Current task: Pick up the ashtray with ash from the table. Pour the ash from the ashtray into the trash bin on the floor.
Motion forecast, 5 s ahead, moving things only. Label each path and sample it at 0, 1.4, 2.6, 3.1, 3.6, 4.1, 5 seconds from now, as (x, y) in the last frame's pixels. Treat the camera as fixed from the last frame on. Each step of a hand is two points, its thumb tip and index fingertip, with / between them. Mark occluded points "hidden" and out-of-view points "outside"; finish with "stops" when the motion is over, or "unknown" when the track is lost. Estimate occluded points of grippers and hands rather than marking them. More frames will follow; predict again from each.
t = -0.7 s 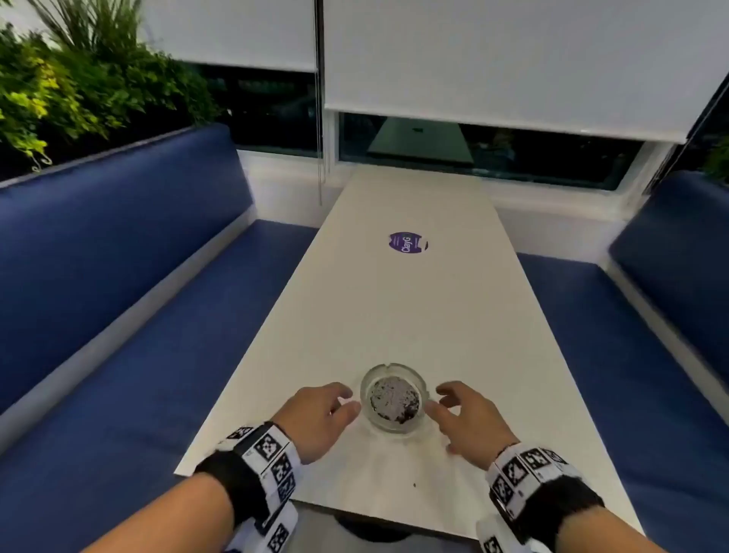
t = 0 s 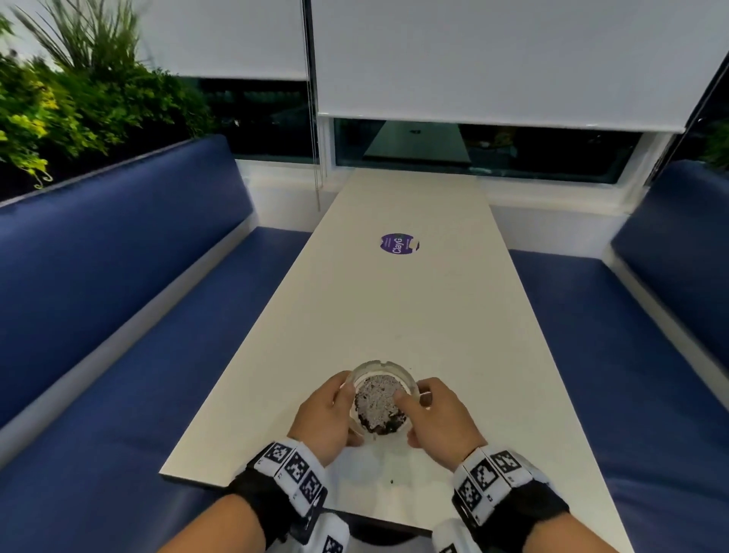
round clear glass ashtray: (382, 399) outside outside outside outside outside outside
left hand: (351, 381)/(369, 378) outside outside stops
right hand: (396, 387)/(405, 397) outside outside outside outside outside outside

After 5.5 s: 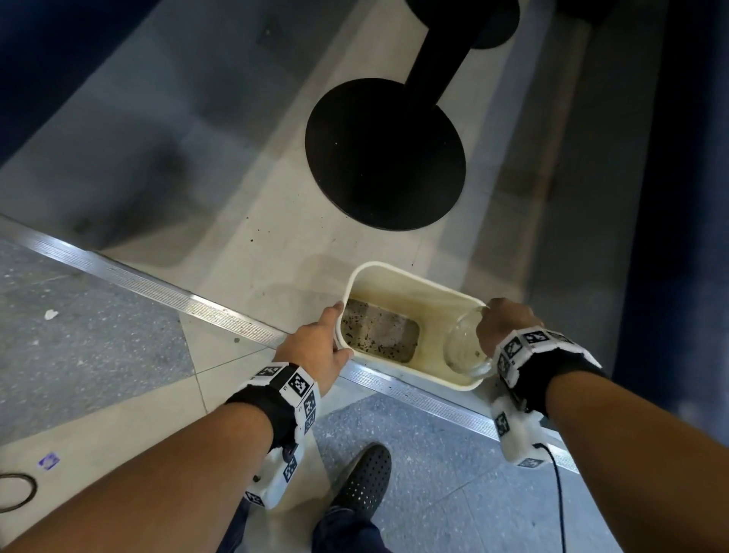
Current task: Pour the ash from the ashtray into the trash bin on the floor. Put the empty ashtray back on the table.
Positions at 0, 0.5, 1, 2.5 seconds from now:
round clear glass ashtray: (469, 343) (431, 336) (418, 340) hidden
left hand: (351, 347)/(340, 298) (349, 346)/(339, 298) (317, 340)/(311, 339) unknown
right hand: (484, 316)/(486, 323) (451, 317)/(448, 320) (454, 303)/(438, 304) unknown

